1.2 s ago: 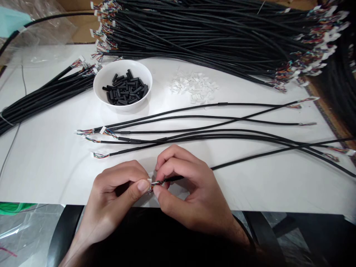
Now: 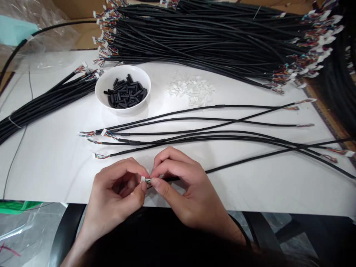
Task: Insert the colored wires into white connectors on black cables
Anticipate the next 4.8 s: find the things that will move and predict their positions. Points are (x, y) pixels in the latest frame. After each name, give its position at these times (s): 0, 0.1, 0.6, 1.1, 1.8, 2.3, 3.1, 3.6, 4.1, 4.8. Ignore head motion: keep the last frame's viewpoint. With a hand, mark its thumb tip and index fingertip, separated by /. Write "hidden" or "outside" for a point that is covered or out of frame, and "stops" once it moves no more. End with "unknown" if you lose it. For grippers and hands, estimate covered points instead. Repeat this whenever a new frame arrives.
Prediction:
black cable with colored wires and white connectors: (243, 161) (243, 161) (243, 163) (243, 164) (241, 164) (241, 162) (244, 163) (245, 166) (244, 171) (247, 170)
left hand: (146, 180)/(148, 183) (146, 179)/(146, 184) (147, 178)/(147, 185) (147, 177)/(147, 182) (146, 173)/(148, 178) (146, 169)/(145, 180) (148, 170)/(150, 182) (150, 171)/(148, 185) (149, 171)/(145, 190) (147, 175)/(144, 192)
right hand: (155, 179)/(150, 183) (155, 179)/(151, 185) (154, 175)/(151, 181) (153, 176)/(151, 181) (155, 172)/(150, 177) (154, 177)/(151, 175) (160, 167)/(154, 175) (151, 181)/(152, 187) (149, 188)/(152, 189) (149, 192)/(154, 191)

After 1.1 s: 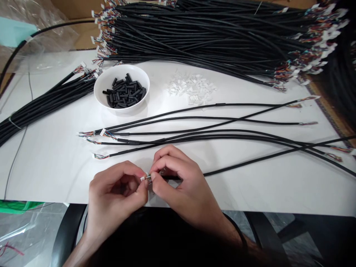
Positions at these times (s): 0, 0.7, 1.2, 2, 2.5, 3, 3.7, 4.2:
black cable with colored wires and white connectors: (244, 163) (242, 164) (242, 162) (245, 163) (246, 166) (245, 170) (248, 170) (250, 168)
left hand: (146, 177)/(147, 182) (145, 173)/(147, 178) (146, 169)/(145, 181) (148, 170)/(149, 182) (149, 171)/(148, 186) (149, 171)/(144, 190) (147, 175)/(143, 192) (150, 174)/(147, 191)
right hand: (152, 176)/(151, 181) (154, 172)/(150, 177) (153, 177)/(150, 175) (159, 167)/(153, 175) (150, 181)/(151, 187) (148, 188)/(151, 189) (148, 192)/(153, 191) (148, 192)/(156, 191)

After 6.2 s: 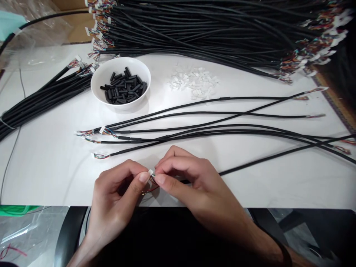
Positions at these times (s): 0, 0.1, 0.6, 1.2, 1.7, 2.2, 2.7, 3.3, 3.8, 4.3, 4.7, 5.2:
black cable with colored wires and white connectors: (249, 165) (250, 164) (251, 165) (251, 166) (253, 168) (248, 165) (248, 164) (253, 170) (257, 176) (256, 174) (253, 174) (250, 170)
right hand: (155, 173)/(153, 185) (154, 174)/(154, 184) (155, 173)/(152, 178) (153, 172)/(152, 182) (149, 172)/(151, 185) (155, 175)/(152, 179) (152, 174)/(152, 181) (152, 174)/(153, 184) (151, 178)/(152, 187) (149, 173)/(155, 183) (149, 174)/(152, 183) (157, 167)/(155, 174)

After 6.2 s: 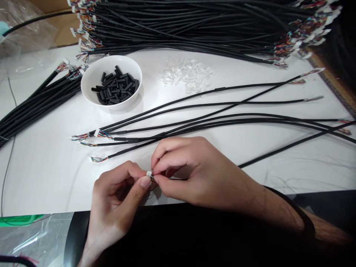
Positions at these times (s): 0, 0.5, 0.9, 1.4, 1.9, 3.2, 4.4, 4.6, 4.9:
black cable with colored wires and white connectors: (251, 161) (249, 161) (250, 165) (251, 168) (248, 162) (267, 160) (249, 161) (252, 161) (255, 161)
left hand: (150, 172)/(147, 191) (152, 170)/(149, 186) (153, 170)/(150, 187) (154, 171)/(154, 188) (149, 169)/(148, 184) (152, 174)/(153, 185) (147, 167)/(147, 180) (147, 168)/(148, 180) (144, 168)/(145, 180)
right hand: (157, 176)/(160, 190) (152, 176)/(153, 185) (154, 176)/(157, 191) (152, 175)/(159, 188) (152, 172)/(151, 179) (153, 183)/(159, 187) (154, 165)/(154, 177) (153, 167)/(153, 178) (153, 162)/(154, 173)

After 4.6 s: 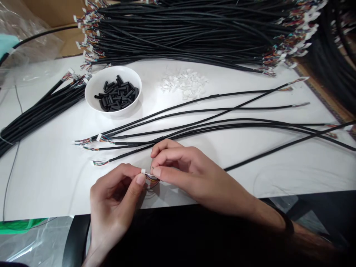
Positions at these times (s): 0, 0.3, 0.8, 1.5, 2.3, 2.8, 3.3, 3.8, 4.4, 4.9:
black cable with colored wires and white connectors: (241, 163) (243, 163) (286, 149) (236, 166) (234, 165) (234, 166) (235, 166) (254, 164) (257, 158) (255, 156)
left hand: (146, 171)/(147, 182) (143, 171)/(145, 182) (144, 170)/(143, 182) (139, 175)/(137, 178) (140, 175)/(135, 176) (140, 176)/(134, 176) (141, 176)/(135, 177) (143, 172)/(140, 186) (140, 170)/(142, 183) (141, 170)/(142, 184)

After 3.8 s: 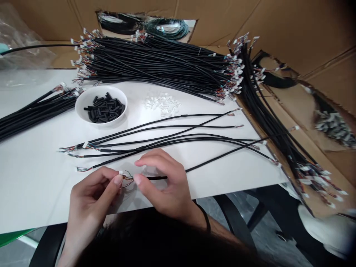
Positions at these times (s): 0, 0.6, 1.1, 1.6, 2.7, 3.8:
black cable with colored wires and white connectors: (199, 165) (200, 161) (199, 159) (196, 164) (199, 166) (188, 162)
left hand: (124, 174)/(121, 187) (122, 173)/(122, 184) (122, 173)/(123, 185) (123, 173)/(124, 186) (128, 179)/(129, 190) (125, 172)/(125, 180)
right hand: (137, 174)/(134, 168) (129, 173)/(129, 180) (129, 176)/(130, 183) (128, 182)/(127, 188) (126, 185)/(129, 190) (127, 173)/(127, 184)

